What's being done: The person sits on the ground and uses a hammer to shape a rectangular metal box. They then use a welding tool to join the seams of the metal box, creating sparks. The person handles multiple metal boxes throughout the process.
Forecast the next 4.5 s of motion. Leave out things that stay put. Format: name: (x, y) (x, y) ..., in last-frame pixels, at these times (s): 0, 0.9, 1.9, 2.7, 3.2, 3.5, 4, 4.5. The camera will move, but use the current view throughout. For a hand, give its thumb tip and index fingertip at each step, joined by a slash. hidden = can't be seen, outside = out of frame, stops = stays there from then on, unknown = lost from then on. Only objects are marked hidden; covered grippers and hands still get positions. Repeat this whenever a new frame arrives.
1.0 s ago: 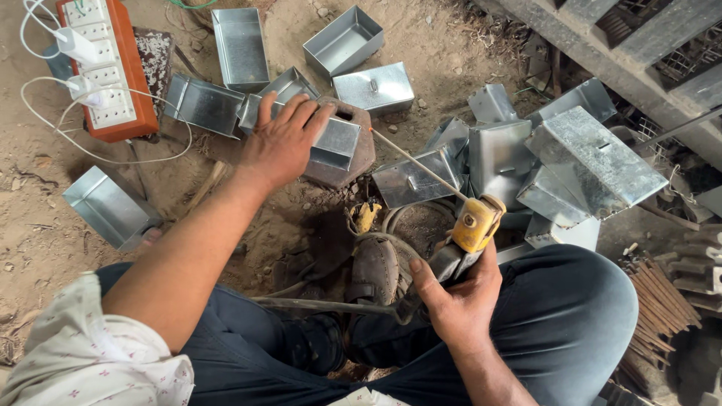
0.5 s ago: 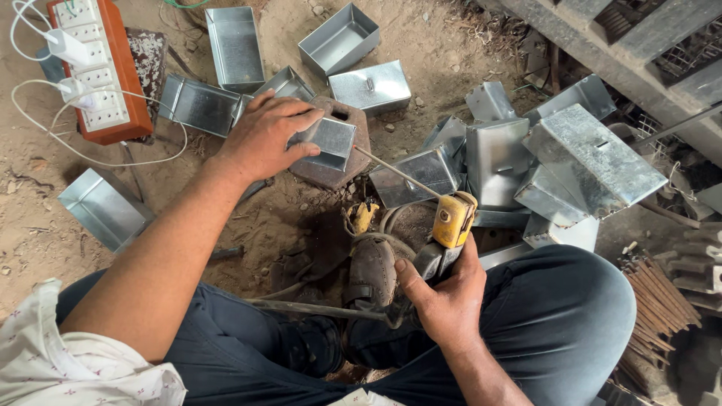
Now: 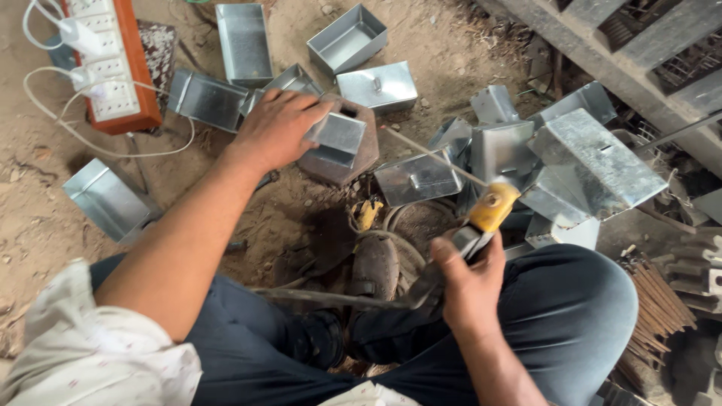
yellow and black welding electrode holder: (476, 228) (305, 214) (295, 202) stops
hammer with gray metal handle: (235, 246) (235, 246) (235, 246) (235, 246) (235, 246) (261, 232) (331, 194) (345, 189)
left hand: (317, 152)/(334, 99) (201, 90)/(162, 49) (187, 113)/(175, 79) (172, 111)/(163, 76) (176, 111)/(170, 79) (197, 102)/(191, 67) (328, 111)/(328, 84) (335, 116)/(321, 97)
right hand: (438, 243)/(459, 225) (293, 211)/(295, 215) (287, 223)/(295, 194) (233, 250)/(232, 250) (246, 247)/(249, 249) (229, 244)/(229, 240) (343, 218)/(335, 212) (336, 207)/(338, 220)

